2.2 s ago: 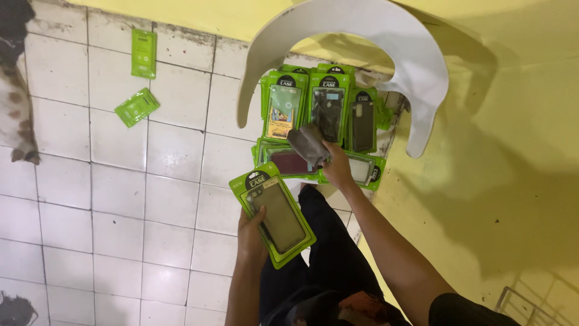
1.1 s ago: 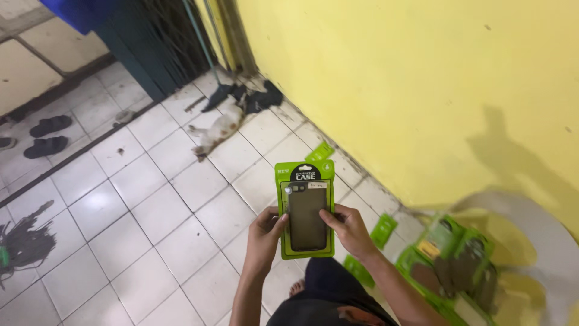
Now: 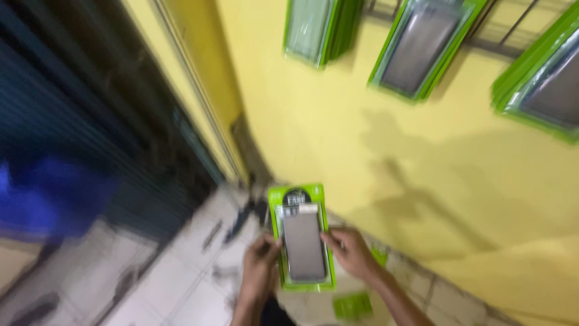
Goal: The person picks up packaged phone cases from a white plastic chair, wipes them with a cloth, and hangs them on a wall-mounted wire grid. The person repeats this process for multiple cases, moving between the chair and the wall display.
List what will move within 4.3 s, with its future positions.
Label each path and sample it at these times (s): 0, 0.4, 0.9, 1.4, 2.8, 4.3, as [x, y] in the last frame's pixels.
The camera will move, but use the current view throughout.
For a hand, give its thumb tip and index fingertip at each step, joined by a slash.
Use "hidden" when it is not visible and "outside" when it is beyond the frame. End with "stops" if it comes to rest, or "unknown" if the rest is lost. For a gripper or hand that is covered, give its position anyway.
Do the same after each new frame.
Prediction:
dark gray phone case in green package: [301, 238] [400, 87] hidden hidden hidden hidden
left hand: [281, 243]/[282, 247] [359, 77]/[355, 78] unknown
right hand: [322, 234]/[326, 247] [433, 115]/[435, 109] unknown

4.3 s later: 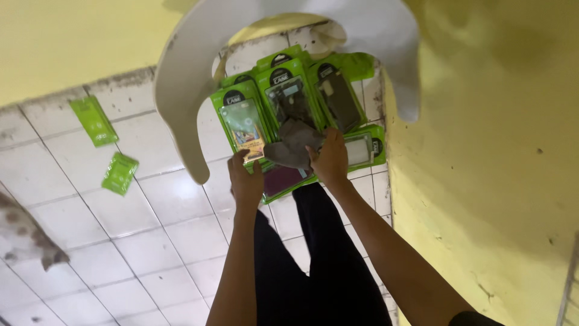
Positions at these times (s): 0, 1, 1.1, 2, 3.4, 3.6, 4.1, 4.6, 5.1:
cartoon phone case in green package: [242, 125] [250, 118] [248, 124] hidden hidden hidden hidden outside hidden
gray-brown wiping cloth: [294, 145] [329, 161] [334, 169] outside hidden outside outside outside hidden
left hand: [256, 166]/[247, 153] [259, 144]/[247, 136] [260, 149]/[249, 140] outside outside outside outside outside outside
right hand: [309, 148]/[326, 131] [353, 157]/[345, 155] [358, 166]/[343, 161] outside unknown

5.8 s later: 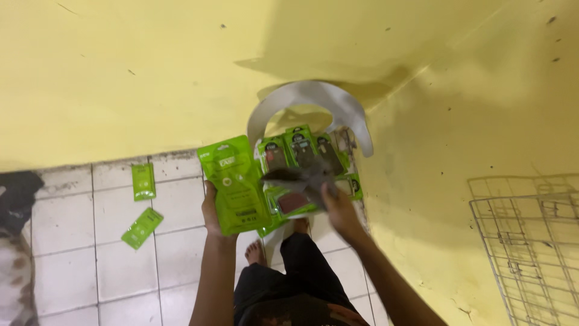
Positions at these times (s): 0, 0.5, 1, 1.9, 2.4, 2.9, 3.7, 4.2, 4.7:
cartoon phone case in green package: [234, 186] [268, 195] [266, 187] [172, 247] [46, 314] outside hidden hidden hidden
gray-brown wiping cloth: [303, 181] [294, 153] [288, 161] [299, 181] stops
left hand: [209, 181]/[231, 168] [249, 186]/[270, 181] [248, 180]/[270, 176] [147, 266]/[131, 236] outside outside unknown
right hand: [321, 187]/[313, 193] [295, 158]/[295, 151] [286, 186]/[285, 165] [180, 225]/[180, 227] [53, 292]/[51, 292] outside unknown

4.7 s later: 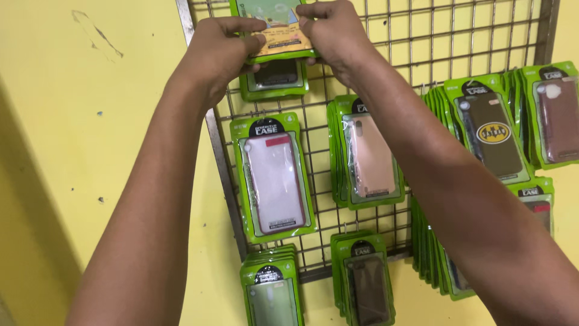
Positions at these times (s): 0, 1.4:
left hand: [262, 41]/[264, 29] outside
right hand: [300, 22]/[296, 13] outside

